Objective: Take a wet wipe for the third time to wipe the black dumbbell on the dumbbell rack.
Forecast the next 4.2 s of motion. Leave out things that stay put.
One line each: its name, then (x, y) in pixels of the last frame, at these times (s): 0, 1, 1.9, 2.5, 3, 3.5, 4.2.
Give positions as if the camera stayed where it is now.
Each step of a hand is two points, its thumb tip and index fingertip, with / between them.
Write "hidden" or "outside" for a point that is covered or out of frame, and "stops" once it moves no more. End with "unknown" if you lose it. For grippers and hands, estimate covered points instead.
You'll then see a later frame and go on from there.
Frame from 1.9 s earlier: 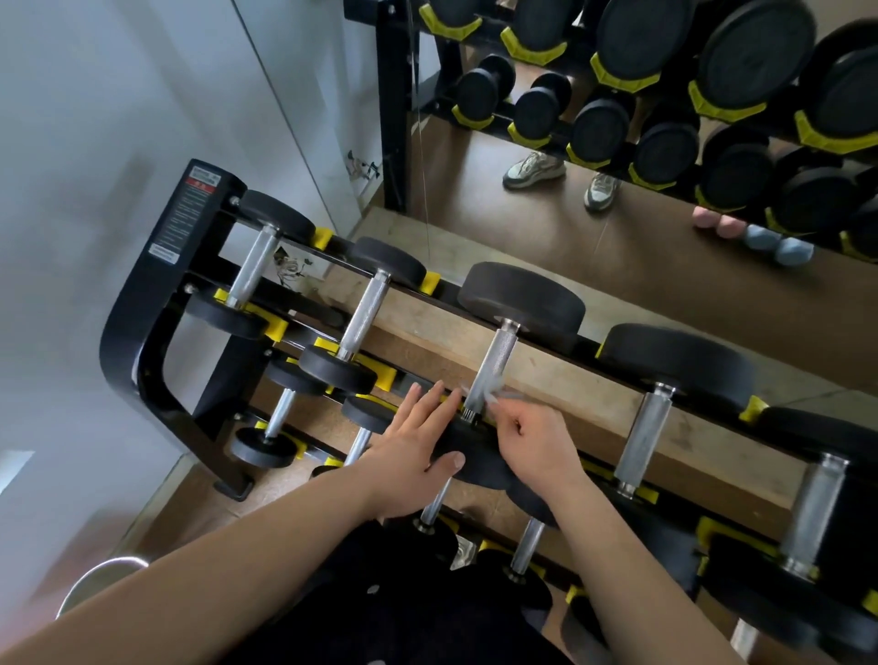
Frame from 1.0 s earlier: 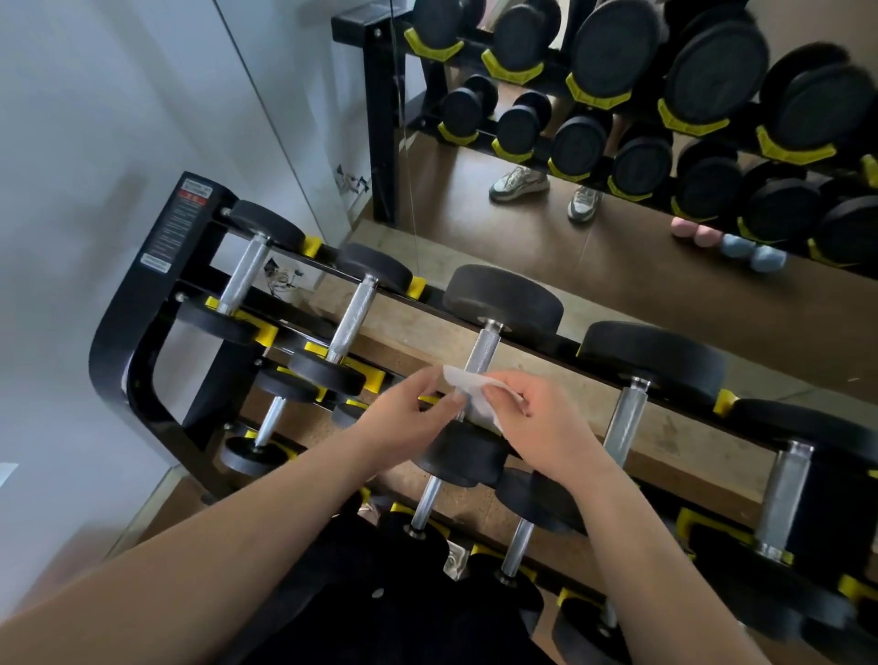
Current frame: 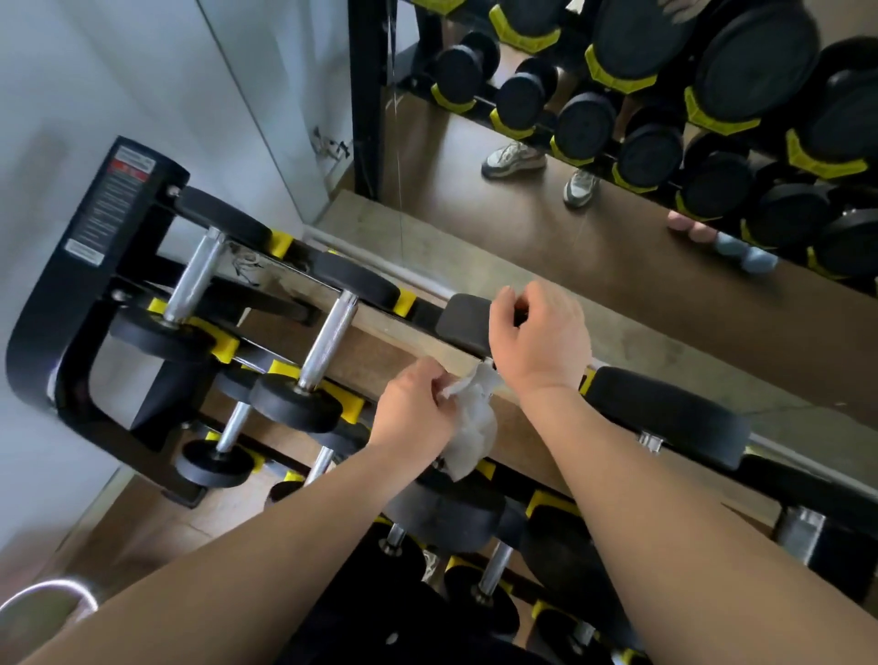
white wet wipe: (471, 418) (488, 417) (467, 362) (470, 376) (482, 382) (407, 402) (321, 290)
left hand: (446, 395)/(451, 386) (489, 380)/(467, 388) (458, 362)/(462, 366) (455, 382)/(465, 378) (461, 409)/(465, 378) (390, 397)/(406, 390) (316, 286)/(330, 304)
right hand: (512, 292)/(520, 324) (519, 303)/(523, 323) (521, 302)/(525, 321) (518, 302)/(520, 326) (518, 298)/(516, 323) (492, 294)/(506, 309) (318, 240)/(349, 263)

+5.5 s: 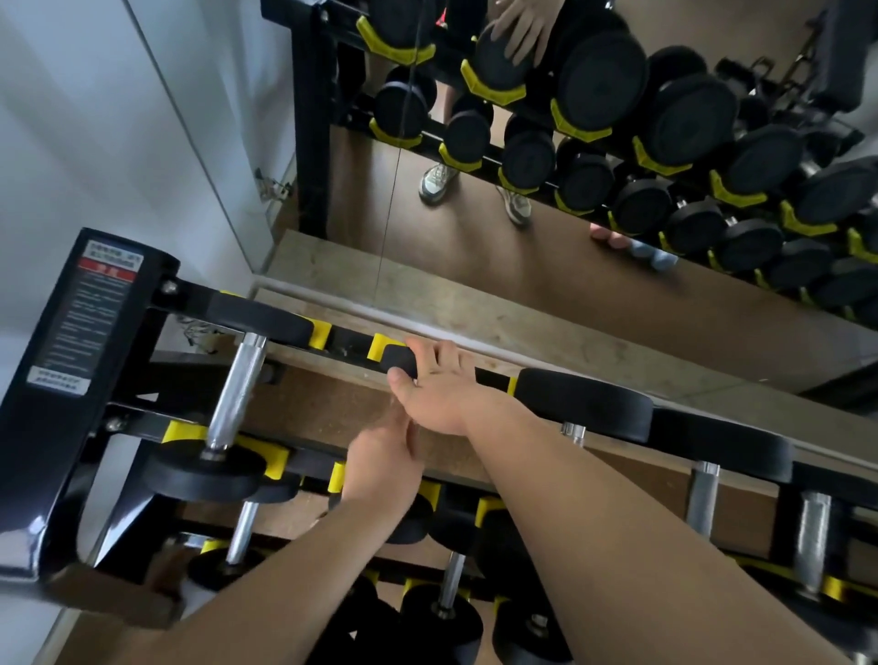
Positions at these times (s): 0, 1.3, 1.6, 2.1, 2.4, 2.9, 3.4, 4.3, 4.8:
white wet wipe: hidden (387, 446) (411, 407) (404, 431) (381, 429) (401, 457) (392, 431) (405, 406) (402, 449)
left hand: (411, 418)/(413, 416) (364, 455)/(373, 473) (410, 411)/(420, 417) (387, 437)/(403, 430) (358, 428)/(366, 447) (390, 503)/(407, 482) (391, 490)/(407, 450) (391, 401)/(396, 366) (381, 440)/(389, 447)
right hand: (398, 368)/(406, 340) (407, 361)/(405, 337) (407, 364)/(405, 337) (407, 365)/(405, 337) (408, 362)/(405, 338) (406, 360)/(406, 339) (416, 353)/(410, 335) (462, 419)/(447, 439) (454, 446)/(439, 461)

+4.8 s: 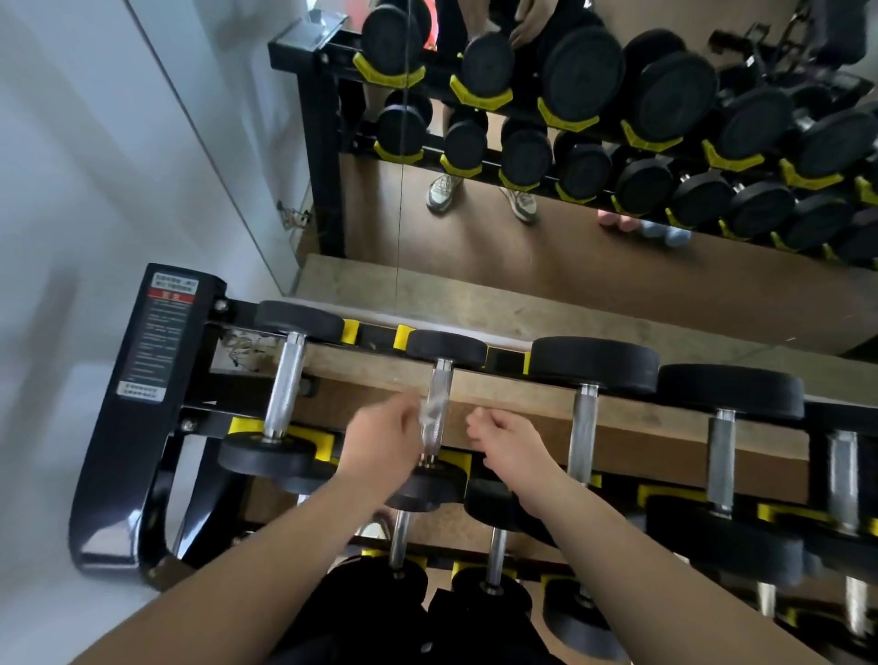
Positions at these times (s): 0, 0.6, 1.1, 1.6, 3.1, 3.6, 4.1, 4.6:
white wet wipe: (428, 415) (461, 437) (505, 409) (456, 378) (499, 427) (451, 388) (460, 422) (441, 405)
left hand: (409, 409)/(417, 415) (448, 417)/(458, 433) (463, 381)/(472, 385) (395, 424)/(402, 421) (401, 478)/(415, 455) stops
right hand: (474, 409)/(462, 423) (473, 421)/(467, 415) (515, 400)/(515, 404) (457, 383)/(454, 374) (525, 398)/(516, 402) (458, 390)/(449, 384) (488, 430)/(478, 448) (436, 422)/(427, 445)

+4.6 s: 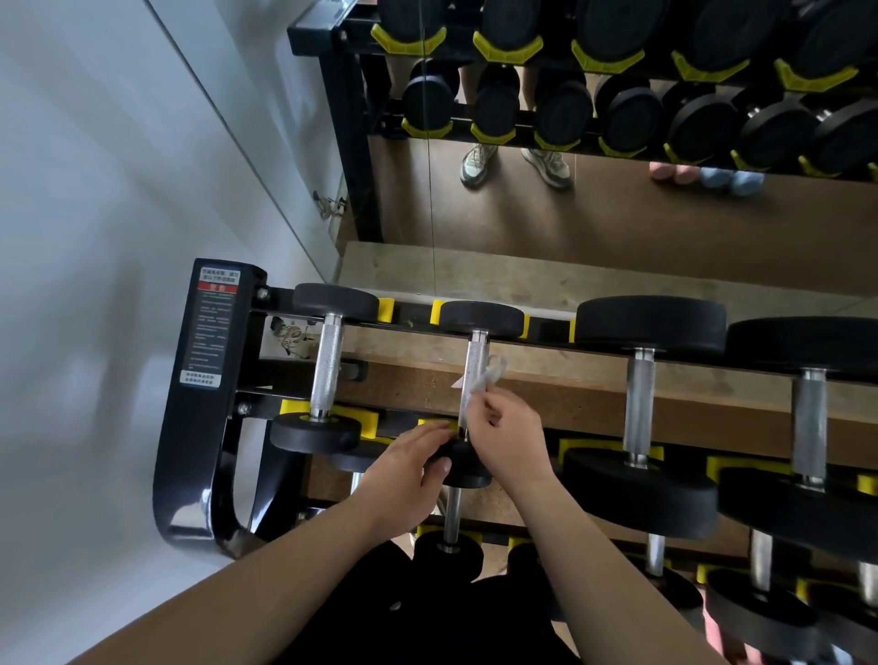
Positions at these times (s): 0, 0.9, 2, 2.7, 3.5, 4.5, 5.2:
white wet wipe: (481, 378) (487, 379) (475, 390) (493, 351) (483, 359) (462, 417) (303, 388)
left hand: (444, 457)/(454, 428) (444, 457)/(455, 429) (443, 458)/(454, 429) (443, 457)/(453, 428) (442, 468)/(448, 426) (433, 471)/(433, 437) (296, 355)/(312, 359)
right hand: (477, 396)/(469, 420) (492, 399)/(493, 406) (479, 400)/(476, 395) (474, 386)/(467, 364) (471, 415)/(453, 391) (465, 432)/(448, 438) (317, 352)/(302, 350)

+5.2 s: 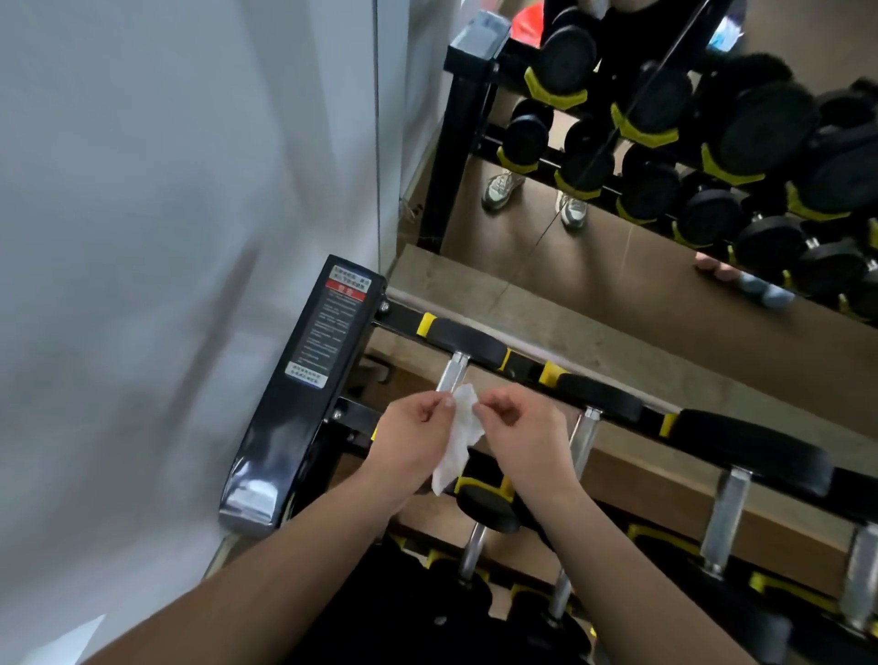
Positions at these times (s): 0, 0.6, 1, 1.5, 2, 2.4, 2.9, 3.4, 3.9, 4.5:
white wet wipe: (457, 436) (433, 358) (445, 367) (430, 371) (391, 383) (427, 426) (445, 373) (446, 368) (427, 411) (445, 432)
left hand: (450, 399)/(464, 407) (421, 352)/(435, 342) (442, 366)/(454, 383) (421, 372)/(435, 381) (376, 371)/(391, 376) (408, 432)/(426, 431) (440, 425)/(461, 391) (432, 371)/(443, 358) (406, 406)/(418, 399) (436, 466)/(446, 461)
right hand: (480, 406)/(472, 403) (465, 344)/(456, 317) (461, 337)/(453, 318) stops

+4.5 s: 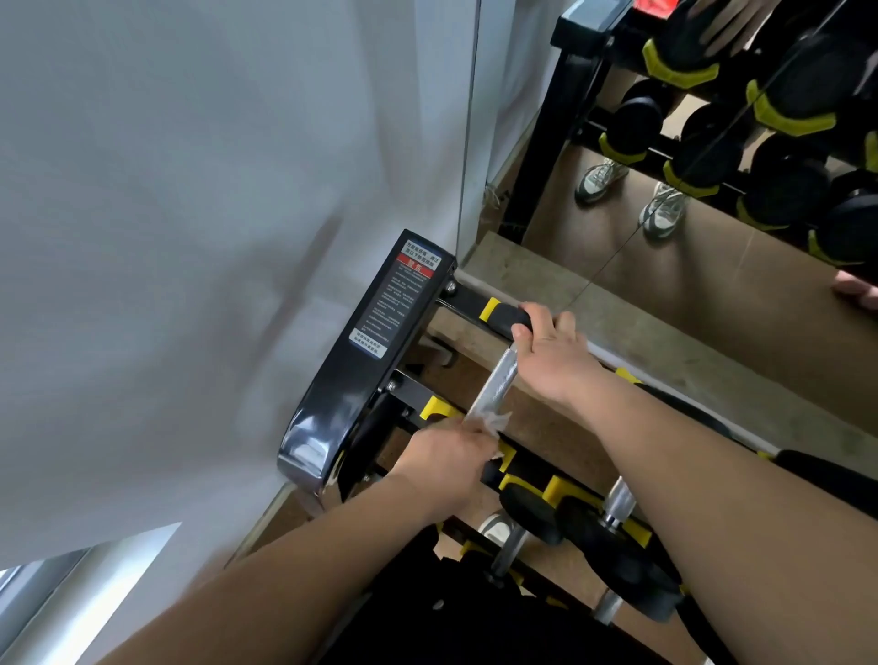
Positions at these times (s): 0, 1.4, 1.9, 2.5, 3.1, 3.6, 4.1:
white wet wipe: (492, 421) (524, 353) (521, 367) (513, 378) (529, 401) (500, 429) (509, 397)
left hand: (477, 452)/(488, 450) (452, 428)/(465, 408) (444, 440)/(468, 421) stops
right hand: (521, 322)/(522, 305) (527, 361)/(526, 357) (528, 370)/(517, 366) (523, 376)/(517, 368) (543, 405)/(536, 395) (510, 432)/(500, 428) (504, 407)/(501, 392)

